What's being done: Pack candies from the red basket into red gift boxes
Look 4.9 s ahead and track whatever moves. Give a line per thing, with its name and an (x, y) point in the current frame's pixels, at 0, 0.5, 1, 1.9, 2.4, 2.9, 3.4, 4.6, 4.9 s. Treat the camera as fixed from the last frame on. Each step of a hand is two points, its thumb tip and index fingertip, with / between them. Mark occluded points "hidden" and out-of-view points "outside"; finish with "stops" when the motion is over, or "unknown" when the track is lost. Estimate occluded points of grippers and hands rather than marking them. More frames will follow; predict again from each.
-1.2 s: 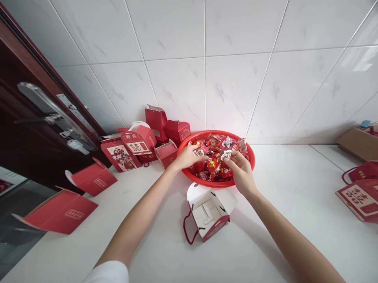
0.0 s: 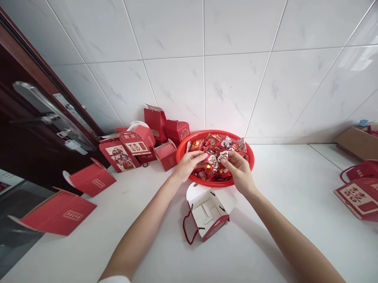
bunch of red and white wrapped candies: (223, 156) (223, 156) (222, 157) (220, 159) (223, 157) (224, 156) (223, 157) (230, 153) (231, 153)
left hand: (212, 154)/(209, 157) (208, 154)/(205, 158) (208, 155)/(206, 159) (209, 154)/(208, 157) (211, 159)/(211, 158) (212, 158)/(210, 157) (212, 160)/(212, 155) (211, 165)/(211, 160) (210, 163)/(212, 158)
right hand: (221, 158)/(221, 157) (221, 157)/(221, 157) (219, 160)/(219, 157) (219, 161)/(218, 158) (221, 159)/(221, 157) (222, 157)/(221, 156) (220, 158)/(220, 156) (229, 154)/(231, 153) (230, 154)/(232, 153)

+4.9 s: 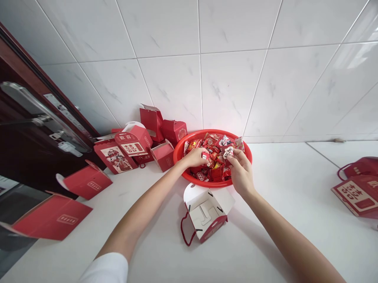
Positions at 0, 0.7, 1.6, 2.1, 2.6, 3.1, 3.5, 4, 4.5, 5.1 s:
bunch of red and white wrapped candies: (229, 153) (228, 153) (227, 152) (224, 154) (222, 154) (218, 157) (217, 159) (219, 158) (231, 152) (231, 152)
left hand: (208, 163)/(210, 158) (200, 158)/(203, 159) (211, 151)/(212, 144) (217, 156)/(216, 154) (214, 156)/(213, 154) (211, 161)/(212, 158) (216, 157)/(215, 160) (213, 154)/(214, 156) (214, 144)/(213, 137) (206, 146)/(204, 145)
right hand: (228, 154)/(229, 153) (227, 155)/(229, 153) (226, 154)/(227, 152) (221, 156)/(222, 155) (220, 155)/(220, 155) (216, 159)/(217, 157) (213, 161)/(212, 156) (212, 163)/(215, 157) (223, 154)/(225, 150) (222, 155)/(225, 152)

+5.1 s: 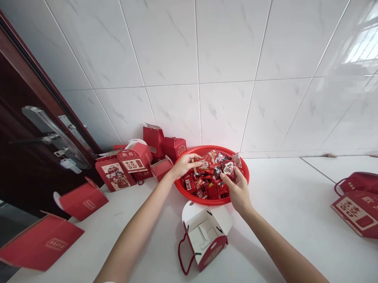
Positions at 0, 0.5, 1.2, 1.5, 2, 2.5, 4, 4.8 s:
bunch of red and white wrapped candies: (228, 169) (228, 172) (224, 174) (220, 175) (219, 178) (222, 181) (215, 178) (219, 173)
red and gold candy packet: (202, 165) (203, 175) (205, 183) (204, 184) (203, 183) (203, 181) (204, 178) (207, 171)
left hand: (205, 163)/(203, 161) (206, 172)/(202, 167) (210, 184)/(210, 177) (210, 179)/(207, 180) (207, 174)/(203, 178) (208, 172)/(203, 176) (207, 174)/(206, 170) (200, 165)/(203, 163)
right hand: (220, 172)/(223, 169) (221, 171)/(223, 168) (216, 175)/(218, 172) (213, 177)/(215, 175) (214, 173)/(213, 174) (219, 196)/(216, 180) (214, 178)/(214, 173) (222, 171)/(222, 166)

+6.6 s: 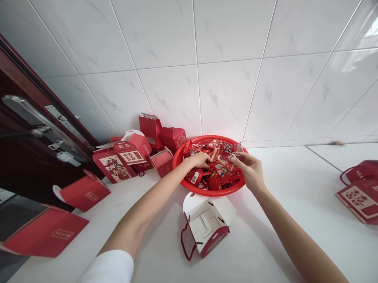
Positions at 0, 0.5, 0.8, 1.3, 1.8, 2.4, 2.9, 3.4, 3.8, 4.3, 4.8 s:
red gift box with cord handles: (207, 227) (207, 227) (207, 227) (207, 232) (205, 242) (205, 240) (207, 239) (210, 240) (212, 237) (210, 232) (209, 230)
bunch of red and white wrapped candies: (229, 160) (228, 160) (223, 165) (213, 218) (205, 236) (206, 231) (215, 213) (223, 213) (226, 213) stops
red and gold candy packet: (219, 159) (216, 159) (208, 167) hidden hidden hidden hidden hidden hidden hidden hidden
left hand: (208, 170)/(208, 168) (207, 156)/(197, 159) (200, 162)/(203, 163) (188, 226)/(193, 219) (180, 251)/(197, 221) (181, 251)/(195, 225) (184, 245)/(195, 226) (201, 236)/(203, 247) (204, 236)/(203, 241) (203, 229)/(207, 233) (205, 227)/(209, 231)
right hand: (230, 156)/(231, 153) (230, 157)/(230, 154) (227, 163)/(226, 158) (217, 219)/(210, 219) (212, 241)/(212, 245) (208, 242)/(203, 239) (220, 216)/(212, 216) (230, 215)/(222, 216) (232, 215)/(224, 219) (231, 218)/(222, 220) (233, 218)/(226, 225)

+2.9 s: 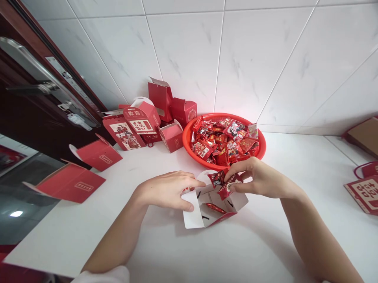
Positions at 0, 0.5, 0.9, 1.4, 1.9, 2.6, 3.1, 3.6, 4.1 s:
red gift box with cord handles: (213, 205) (216, 207) (217, 205) (214, 201) (214, 199) (205, 206) (203, 204) (202, 204) (202, 207)
bunch of red and white wrapped candies: (226, 184) (234, 185) (236, 186) (235, 188) (236, 188) (206, 204) (204, 202) (201, 200) (200, 201)
left hand: (192, 208)/(202, 194) (207, 202)/(209, 211) (210, 203)/(209, 206) (209, 197)/(211, 201) (210, 196)/(213, 200) (192, 210)/(184, 214) (186, 200)/(197, 202) (187, 191)/(207, 187) (203, 197)/(202, 185)
right hand: (230, 188)/(222, 187) (241, 188)/(232, 188) (242, 189)/(232, 190) (240, 191)/(230, 192) (241, 191)/(234, 196) (216, 198)/(213, 202) (214, 194)/(211, 191) (213, 185)/(208, 186) (202, 192)/(200, 177)

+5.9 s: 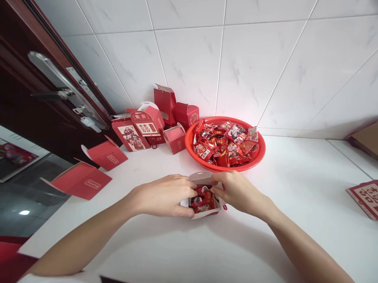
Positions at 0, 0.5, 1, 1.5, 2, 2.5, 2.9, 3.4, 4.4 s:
red gift box with cord handles: (203, 200) (203, 199) (216, 200) (218, 201) (218, 199) (222, 206) (226, 197) (224, 198) (257, 195)
right hand: (217, 188)/(214, 194) (223, 182)/(233, 188) (225, 192)/(234, 197) (230, 212)/(236, 204) (227, 197)/(240, 197) (237, 226)/(226, 183) (242, 208)/(238, 183) (236, 194)/(232, 199) (259, 176)/(259, 168)

